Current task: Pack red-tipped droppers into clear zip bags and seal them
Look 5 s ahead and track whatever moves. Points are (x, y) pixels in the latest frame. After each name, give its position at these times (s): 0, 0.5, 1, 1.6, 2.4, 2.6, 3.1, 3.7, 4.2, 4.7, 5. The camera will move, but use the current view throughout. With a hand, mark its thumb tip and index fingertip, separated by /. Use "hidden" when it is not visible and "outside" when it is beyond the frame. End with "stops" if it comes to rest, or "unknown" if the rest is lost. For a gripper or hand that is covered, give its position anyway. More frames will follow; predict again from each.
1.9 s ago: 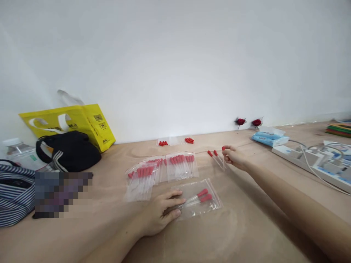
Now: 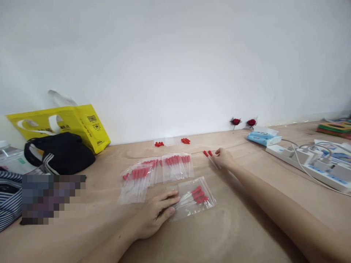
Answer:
clear zip bag of red-tipped droppers: (193, 198) (193, 198) (192, 198) (192, 199) (192, 199) (192, 199) (192, 198) (190, 197) (190, 197) (191, 198) (195, 207)
red-tipped dropper: (213, 157) (217, 155) (214, 172) (193, 193) hidden hidden hidden hidden hidden hidden hidden
red-tipped dropper: (209, 158) (209, 158) (209, 158) (209, 158) (215, 164) (217, 166) (202, 181) (189, 190) hidden hidden hidden
right hand: (212, 158)/(215, 157) (215, 152)/(216, 148) (215, 169)/(218, 165) (198, 187)/(197, 191) unknown

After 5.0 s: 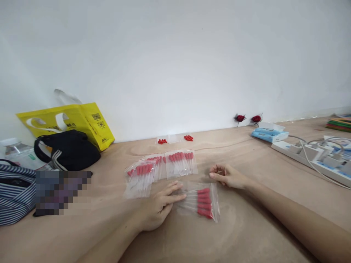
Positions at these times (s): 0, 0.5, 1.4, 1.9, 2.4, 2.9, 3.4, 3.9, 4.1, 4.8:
clear zip bag of red-tipped droppers: (199, 201) (203, 209) (207, 170) (205, 164) (205, 165) (205, 167) (205, 167) stops
left hand: (172, 203)/(187, 196) (182, 205)/(187, 195) (198, 186)/(200, 179) (197, 175)/(199, 174) (196, 173)/(196, 175) (198, 176)/(200, 176) (197, 176)/(197, 178) (200, 182)/(198, 174) (196, 176)/(197, 175) (195, 173)/(195, 174)
right hand: (209, 179)/(212, 179) (203, 202)/(206, 196) (219, 174)/(218, 167) (215, 174)/(212, 175) (216, 175)/(213, 173) (220, 173)/(212, 172) (217, 173)/(214, 176) (218, 172)/(216, 176) stops

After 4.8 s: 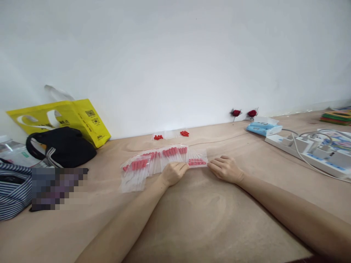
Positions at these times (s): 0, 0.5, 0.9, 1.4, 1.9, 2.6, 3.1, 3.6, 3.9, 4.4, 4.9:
clear zip bag of red-tipped droppers: (197, 159) (196, 158) (196, 156) (195, 157) (196, 157) (196, 157) (199, 160) (202, 155) (207, 150) stops
clear zip bag of red-tipped droppers: (172, 156) (172, 156) (172, 156) (172, 156) (172, 156) (172, 156) (172, 156) (171, 158) (170, 178) (177, 189) (173, 186)
left hand: (188, 167)/(188, 168) (188, 166)/(189, 166) (188, 166)/(189, 166) (187, 165)/(187, 165) (188, 166)/(190, 166) (188, 167)/(190, 167) (189, 170)/(189, 165) (181, 171)/(181, 162) (172, 192)/(173, 192) (169, 194)/(183, 195) (179, 207)/(182, 192)
right hand: (211, 166)/(211, 168) (195, 166)/(195, 165) (193, 165)/(193, 166) (195, 165)/(195, 165) (194, 166)/(194, 166) (202, 166)/(201, 166) (209, 168)/(216, 167) (203, 175)/(196, 164) (200, 165)/(198, 155) (193, 179)/(184, 178) (193, 184)/(192, 184)

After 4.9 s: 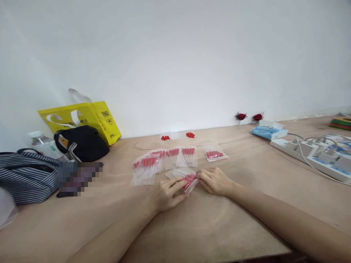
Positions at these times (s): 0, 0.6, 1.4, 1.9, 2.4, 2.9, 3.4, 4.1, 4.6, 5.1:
clear zip bag of red-tipped droppers: (182, 179) (186, 164) (188, 160) (188, 159) (187, 160) (185, 159) (185, 158) (196, 153) (213, 153) (214, 150)
clear zip bag of red-tipped droppers: (190, 156) (190, 156) (190, 156) (190, 156) (190, 156) (190, 156) (190, 156) (190, 156) (192, 153) (191, 171)
left hand: (187, 198)/(189, 185) (183, 175)/(187, 172) (180, 169)/(185, 168) (180, 169)/(184, 168) (182, 168)/(184, 169) (180, 168)/(183, 167) (180, 168)/(182, 169) (183, 166)/(182, 156) (196, 159)/(195, 154) (183, 176)/(189, 169)
right hand: (199, 180)/(198, 180) (202, 169)/(197, 171) (202, 165)/(199, 165) (203, 164)/(201, 165) (192, 167)/(190, 167) (185, 168)/(187, 170) (197, 164)/(196, 164) (205, 156)/(204, 158) (218, 153)/(217, 152) (209, 172)/(199, 168)

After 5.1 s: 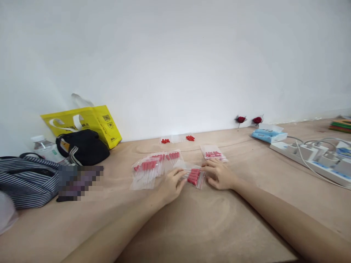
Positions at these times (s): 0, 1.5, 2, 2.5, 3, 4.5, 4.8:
clear zip bag of red-tipped droppers: (191, 175) (191, 160) (191, 160) (190, 160) (190, 159) (190, 160) (193, 155)
left hand: (183, 179)/(189, 173) (182, 167)/(185, 169) (184, 168)/(185, 171) (184, 168)/(186, 168) (185, 168)/(187, 168) (179, 166)/(179, 159) (180, 171)/(182, 166)
right hand: (209, 176)/(199, 171) (202, 167)/(201, 168) (204, 165)/(204, 167) (192, 166)/(194, 169) (190, 167)/(191, 169) (190, 176)/(188, 168) (190, 168)/(190, 165)

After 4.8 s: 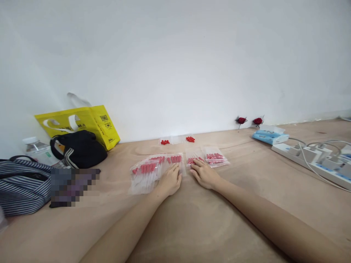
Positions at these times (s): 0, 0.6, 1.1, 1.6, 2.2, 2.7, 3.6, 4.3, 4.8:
clear zip bag of red-tipped droppers: (175, 164) (180, 185) (187, 180) (183, 177) (181, 173) (181, 173) (178, 172) stops
left hand: (181, 175)/(182, 169) (168, 196)/(175, 204) (179, 191)/(184, 185) (181, 191)/(183, 189) (174, 184)/(177, 184) (173, 183)/(175, 184) (175, 183)/(178, 183) stops
right hand: (191, 171)/(190, 168) (197, 179)/(187, 178) (199, 190)/(195, 187) (194, 184)/(192, 184) (194, 180)/(196, 182) (195, 179)/(197, 182) (178, 181)/(180, 184) (183, 179)/(184, 180) (183, 180)/(182, 181)

